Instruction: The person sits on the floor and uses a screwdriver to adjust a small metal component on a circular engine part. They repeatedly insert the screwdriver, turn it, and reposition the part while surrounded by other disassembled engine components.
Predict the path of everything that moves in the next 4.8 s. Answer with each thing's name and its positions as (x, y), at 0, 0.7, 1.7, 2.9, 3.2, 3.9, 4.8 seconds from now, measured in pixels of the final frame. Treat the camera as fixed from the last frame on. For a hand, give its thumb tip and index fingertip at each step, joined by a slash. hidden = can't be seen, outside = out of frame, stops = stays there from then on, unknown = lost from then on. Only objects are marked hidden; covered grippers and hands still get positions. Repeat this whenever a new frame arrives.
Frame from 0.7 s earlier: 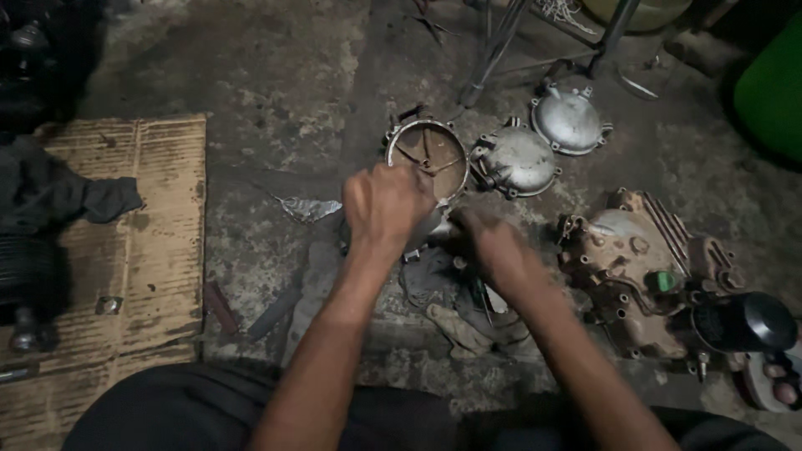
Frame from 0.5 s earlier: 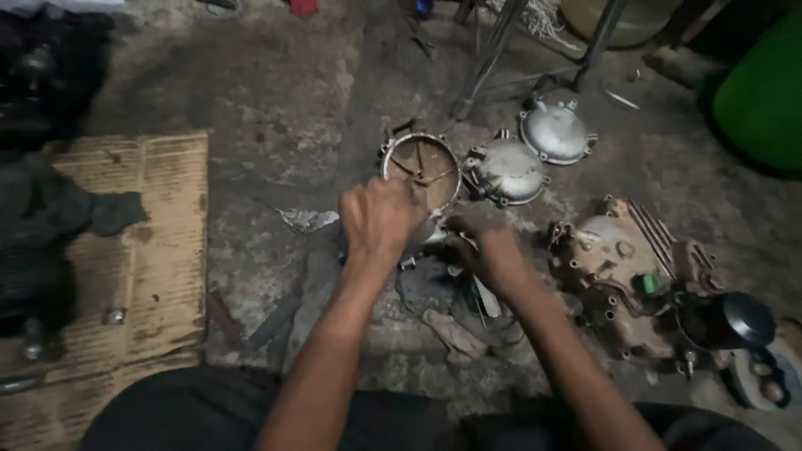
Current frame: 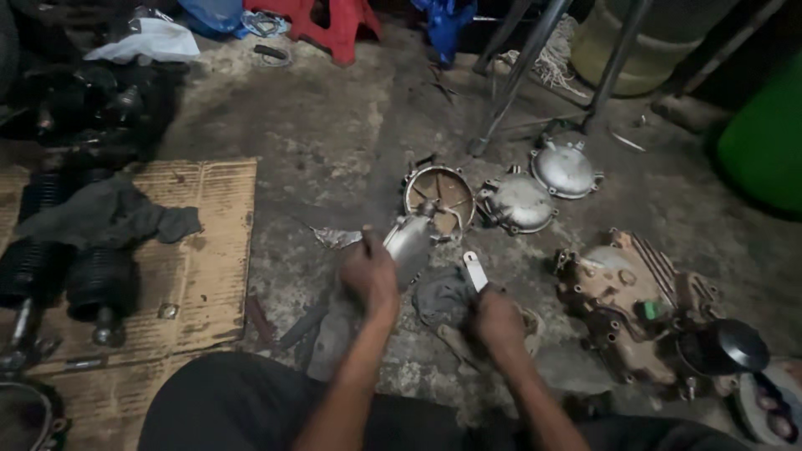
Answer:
round silver engine cover: (405, 247) (421, 253) (421, 274) (434, 253) (437, 253) (439, 256) (424, 277)
green-handled screwdriver: (474, 287) (462, 248) (465, 265) (523, 213) (525, 221) (511, 220) (517, 259)
left hand: (367, 224)/(371, 241) (449, 277)/(451, 268) (426, 252)/(417, 233) (468, 258)/(449, 240) (470, 258)/(446, 245) (466, 259)/(446, 239) (455, 301)/(455, 286)
right hand: (485, 302)/(489, 297) (461, 263)/(473, 247) (457, 275)/(468, 276) (517, 211)/(544, 190) (517, 212)/(548, 196) (497, 221)/(516, 213) (529, 261)/(519, 256)

